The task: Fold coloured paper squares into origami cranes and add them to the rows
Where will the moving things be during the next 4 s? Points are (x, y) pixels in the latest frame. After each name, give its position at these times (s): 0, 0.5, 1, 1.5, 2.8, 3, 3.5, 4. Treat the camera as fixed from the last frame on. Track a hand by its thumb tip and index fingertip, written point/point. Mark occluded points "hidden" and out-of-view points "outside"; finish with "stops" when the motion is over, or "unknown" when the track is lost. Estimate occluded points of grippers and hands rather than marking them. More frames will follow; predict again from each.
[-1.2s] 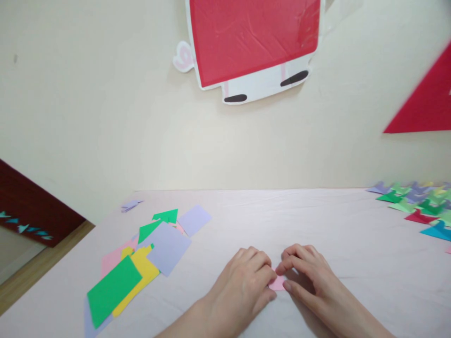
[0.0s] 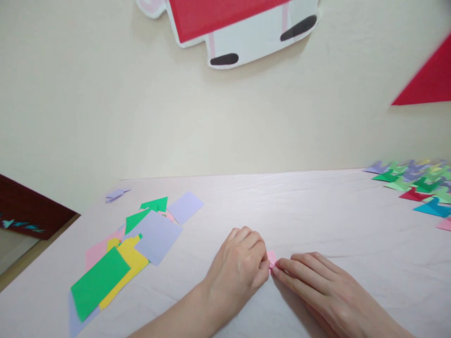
left hand: (264, 256)/(265, 267) (262, 255)/(265, 265) (266, 261)/(272, 264) (262, 260)/(270, 264) (263, 262)/(263, 265) (263, 262)/(263, 265) (262, 265)/(259, 263) (264, 257)/(261, 264)

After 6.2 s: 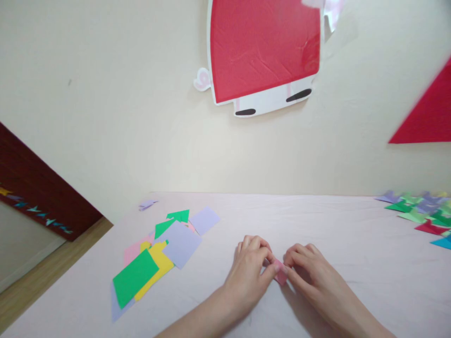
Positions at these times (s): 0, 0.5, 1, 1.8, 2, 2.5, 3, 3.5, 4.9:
small pink folded paper: (280, 272) (282, 273) (282, 269) (290, 273) (288, 271) (285, 272) (284, 271) (286, 271) (290, 289)
left hand: (278, 264)/(275, 270) (285, 299)/(282, 275) (276, 288)/(278, 273) (279, 296)/(284, 281) (280, 297)/(285, 281) (282, 298)/(286, 286) (287, 299)/(292, 281) (288, 299)/(290, 287) (290, 303)/(291, 292)
right hand: (280, 263)/(286, 279) (291, 268)/(281, 271) (291, 264)/(279, 264) (298, 274)/(293, 280) (294, 273)/(295, 283) (288, 266)/(293, 276) (288, 267)/(292, 274) (291, 262)/(286, 262) (296, 284)/(286, 283)

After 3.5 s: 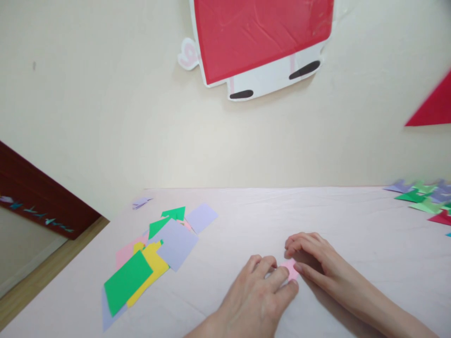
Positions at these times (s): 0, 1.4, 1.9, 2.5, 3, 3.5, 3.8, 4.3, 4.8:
small pink folded paper: (290, 270) (294, 291) (296, 286) (292, 281) (293, 282) (294, 281) (294, 281) (292, 279) (291, 279)
left hand: (292, 302)/(294, 288) (294, 306)/(295, 294) (296, 290)/(293, 294) (284, 280)/(288, 285) (285, 277)/(287, 283) (284, 278)/(287, 283) (283, 276)/(286, 283) (284, 278)/(287, 285) (280, 279)/(289, 279)
right hand: (295, 261)/(289, 260) (300, 284)/(289, 284) (302, 290)/(296, 293) (296, 275)/(300, 287) (296, 274)/(301, 288) (296, 273)/(303, 286) (297, 275)/(303, 286) (300, 276)/(298, 283) (310, 280)/(296, 280)

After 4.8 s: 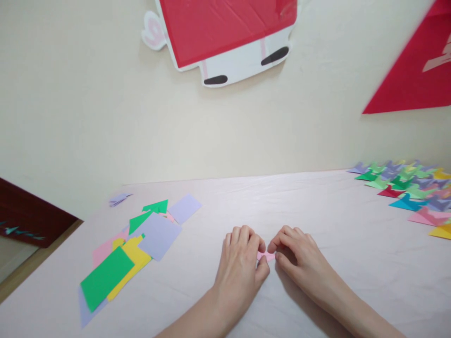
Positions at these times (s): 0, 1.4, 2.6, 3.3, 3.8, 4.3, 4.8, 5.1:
left hand: (257, 257)/(265, 256) (258, 251)/(261, 256) (260, 247)/(258, 252) (259, 248)/(257, 256) (250, 255)/(258, 255) (257, 263)/(260, 262) (267, 252)/(263, 253) (264, 248)/(266, 254)
right hand: (283, 254)/(271, 255) (266, 251)/(269, 260) (268, 243)/(270, 249) (269, 248)/(274, 256) (270, 252)/(266, 262) (269, 255)/(270, 263) (278, 248)/(271, 256) (275, 243)/(271, 251)

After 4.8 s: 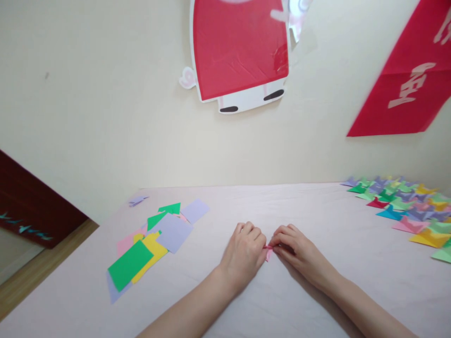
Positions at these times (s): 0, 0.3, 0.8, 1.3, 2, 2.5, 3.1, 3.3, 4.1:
small pink folded paper: (268, 253) (268, 249) (265, 249) (261, 252) (261, 251) (260, 231) (260, 236) (261, 236) (259, 232)
left hand: (268, 249)/(264, 249) (265, 245)/(267, 250) (263, 244)/(265, 251) (257, 239)/(263, 245) (259, 241)/(262, 246) (265, 233)/(266, 229) (268, 235)/(264, 235) (263, 228)/(262, 235) (261, 230)/(263, 237)
right hand: (277, 246)/(271, 252) (274, 241)/(271, 248) (269, 241)/(269, 248) (266, 243)/(265, 244) (264, 244)/(266, 247) (263, 229)/(266, 233) (266, 232)/(260, 237) (264, 229)/(259, 232) (263, 230)/(263, 237)

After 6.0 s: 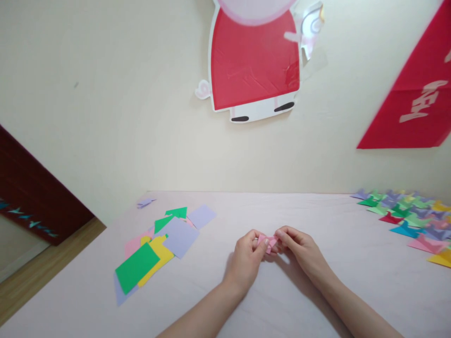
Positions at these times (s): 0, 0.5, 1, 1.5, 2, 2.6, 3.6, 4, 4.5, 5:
small pink folded paper: (268, 242) (265, 242) (268, 242) (266, 244) (274, 247) (269, 248) (262, 249) (266, 254) stops
left hand: (271, 239)/(269, 244) (273, 239)/(271, 247) (268, 243)/(269, 243) (265, 268)/(272, 248) (266, 263)/(271, 246) (259, 267)/(266, 249) (260, 256)/(261, 243) (258, 251)/(268, 249) (260, 256)/(269, 258) (264, 257)/(265, 261)
right hand: (276, 231)/(277, 244) (275, 234)/(278, 245) (275, 234)/(279, 246) (275, 238)/(276, 235) (285, 240)/(275, 226) (279, 240)/(271, 226) (273, 239)/(264, 240) (277, 241)/(267, 242) (271, 259)/(270, 262) (273, 257)/(272, 264)

